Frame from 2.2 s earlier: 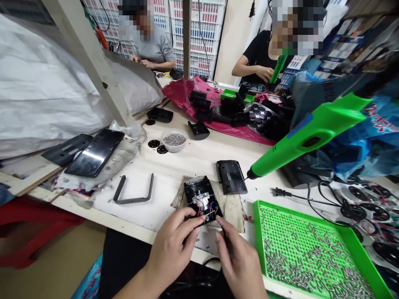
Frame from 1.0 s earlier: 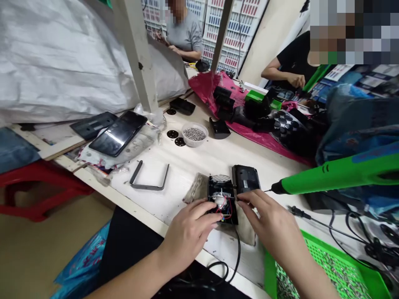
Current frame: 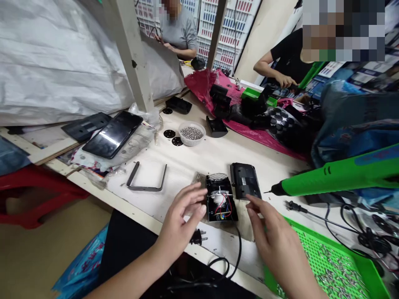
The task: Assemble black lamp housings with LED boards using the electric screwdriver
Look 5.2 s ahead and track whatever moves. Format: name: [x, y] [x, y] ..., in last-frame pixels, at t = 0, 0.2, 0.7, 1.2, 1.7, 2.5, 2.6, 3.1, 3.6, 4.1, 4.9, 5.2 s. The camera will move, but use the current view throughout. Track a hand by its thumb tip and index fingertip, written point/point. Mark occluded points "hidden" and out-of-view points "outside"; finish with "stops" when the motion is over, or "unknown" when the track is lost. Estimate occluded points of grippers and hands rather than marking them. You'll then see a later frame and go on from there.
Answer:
black lamp housing with LED board and cord: [220, 199] [222, 198] [217, 199] [218, 200] [219, 202] [215, 198] [215, 197] [208, 205] [216, 198] [206, 204] [212, 205] [214, 207]
black lamp cover with bracket: [246, 180] [246, 180] [246, 180] [243, 181] [244, 181] [250, 188] [249, 187] [230, 199] [251, 197] [229, 199] stops
left hand: [205, 206]/[209, 192] [213, 201]/[209, 182] [198, 181]/[219, 185] [199, 181]/[217, 185] [201, 183]/[218, 186] [196, 180]/[214, 185] [196, 180]/[214, 185] [201, 182]/[220, 186] [202, 181]/[217, 185] [201, 180]/[218, 183] [240, 213]/[222, 188] [240, 211]/[223, 190]
right hand: [248, 211]/[243, 197] [242, 215]/[236, 204] [239, 213]/[232, 198] [239, 199]/[255, 181] [238, 193]/[256, 178] [245, 204]/[261, 188] [246, 207]/[263, 189] [224, 227]/[247, 193] [237, 229]/[269, 193] [223, 225]/[246, 194] [228, 228]/[247, 199] [228, 231]/[249, 201]

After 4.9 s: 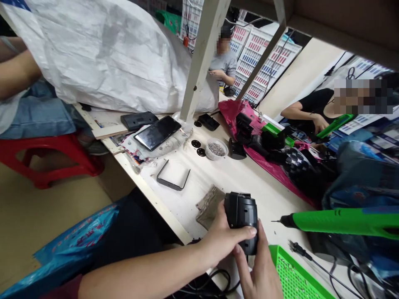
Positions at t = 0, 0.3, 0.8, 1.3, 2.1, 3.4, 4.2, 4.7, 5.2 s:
black lamp housing with LED board and cord: [229, 218] [231, 219] [231, 218] [229, 216] [239, 226] [247, 251] [240, 237] [233, 230] [237, 236]
black lamp cover with bracket: [243, 218] [243, 218] [242, 219] [237, 217] [245, 227] [253, 250] [245, 235] [237, 228] [242, 233]
green electric screwdriver: [346, 222] [346, 222] [346, 222] [346, 222] [346, 222] [346, 222] [346, 222] [362, 222] outside
left hand: [257, 231]/[239, 205] [258, 229]/[239, 208] [255, 223]/[241, 208] [253, 223]/[237, 206] [261, 240]/[239, 211] [261, 267]/[257, 233] [254, 244]/[246, 222] [244, 227]/[237, 215] [252, 237]/[238, 217]
right hand: [240, 243]/[259, 223] [240, 246]/[262, 226] [232, 244]/[259, 223] [227, 250]/[260, 229] [258, 253]/[250, 227] [259, 229]/[255, 209] [318, 240]/[311, 226] outside/[336, 201] outside

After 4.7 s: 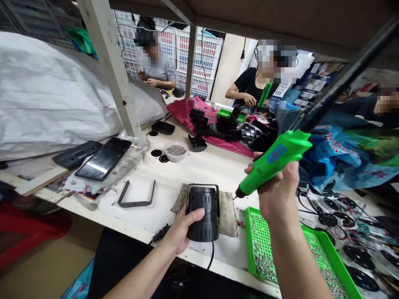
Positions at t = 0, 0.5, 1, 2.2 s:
black lamp housing with LED board and cord: [201, 216] [207, 218] [208, 221] [205, 217]
black lamp cover with bracket: [204, 212] [210, 214] [211, 216] [209, 213]
green electric screwdriver: [273, 162] [321, 210] [298, 202] [303, 247]
left hand: [205, 208]/[205, 201] [215, 213]/[208, 202] [218, 216]/[210, 205] [216, 211]/[209, 202]
right hand: [296, 162]/[258, 155] [322, 213]/[295, 180] [283, 199]/[273, 184] [301, 255]/[283, 219]

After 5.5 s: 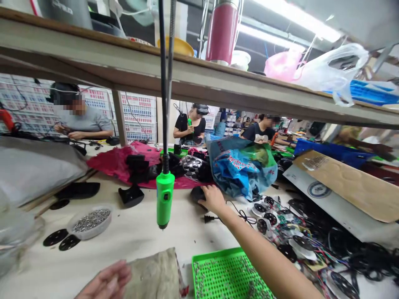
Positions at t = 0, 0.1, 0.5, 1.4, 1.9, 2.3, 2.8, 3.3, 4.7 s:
green electric screwdriver: [165, 199] [165, 199] [165, 199] [165, 199] [165, 199] [174, 227] [163, 250] [159, 261] [160, 289]
black lamp housing with LED board and cord: [199, 198] [187, 205] [156, 225] [156, 236] [148, 237] [94, 283] outside outside outside
black lamp cover with bracket: [199, 194] [187, 200] [155, 219] [158, 228] [149, 230] [101, 271] outside outside outside
right hand: [198, 197]/[200, 190] [186, 200]/[187, 193] [169, 200]/[167, 202] [163, 206]/[154, 207] [173, 191]/[164, 202] [196, 218]/[185, 198] [175, 246]/[177, 216] [200, 259]/[174, 224] [197, 279]/[183, 249]

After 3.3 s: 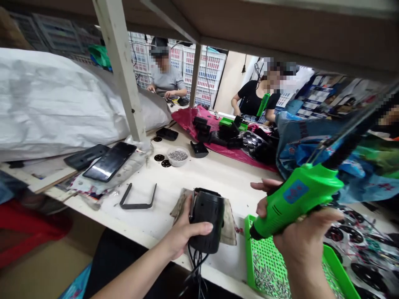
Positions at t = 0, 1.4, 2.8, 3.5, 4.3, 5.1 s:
green electric screwdriver: [295, 199] [303, 217] [318, 208] [331, 214] [360, 230] [371, 226]
black lamp housing with LED board and cord: [204, 224] [206, 228] [202, 224] [204, 226] [197, 225] [196, 226]
black lamp cover with bracket: [208, 218] [209, 222] [206, 219] [208, 222] [201, 222] [200, 223]
left hand: [209, 223]/[194, 194] [217, 227]/[198, 197] [214, 219]/[191, 194] [213, 222]/[192, 196] [206, 224]/[190, 196] [203, 223]/[189, 197]
right hand: [337, 218]/[268, 180] [320, 230]/[281, 203] [306, 220]/[271, 195] [314, 225]/[273, 193] [326, 259]/[282, 197] [360, 256]/[299, 196]

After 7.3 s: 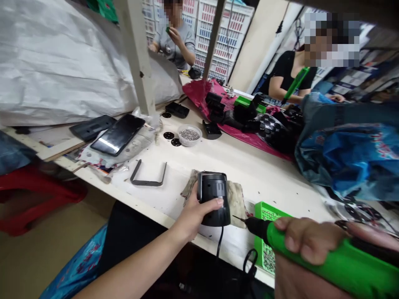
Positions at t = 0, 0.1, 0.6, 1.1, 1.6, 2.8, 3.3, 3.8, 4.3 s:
green electric screwdriver: [330, 253] [336, 252] [331, 238] [381, 238] [381, 214] [348, 172] [297, 148] stops
black lamp housing with LED board and cord: [211, 202] [211, 202] [212, 203] [214, 209] [215, 207] [219, 190] [210, 197] [206, 204] [209, 198]
black lamp cover with bracket: [214, 197] [214, 197] [215, 199] [218, 205] [218, 204] [223, 185] [218, 191] [214, 197] [243, 188]
left hand: [222, 198]/[212, 181] [223, 199]/[211, 180] [223, 201]/[207, 178] [224, 205]/[209, 181] [227, 207]/[209, 181] [223, 186]/[211, 169] [193, 170]/[218, 176] [187, 171]/[215, 176] [191, 172]/[218, 182]
right hand: [384, 278]/[345, 228] [395, 290]/[341, 224] outside/[302, 209] outside/[363, 197] [385, 228]/[313, 181] [328, 180]/[330, 168] [208, 206]/[232, 180] [203, 212]/[230, 185] [237, 198]/[240, 188]

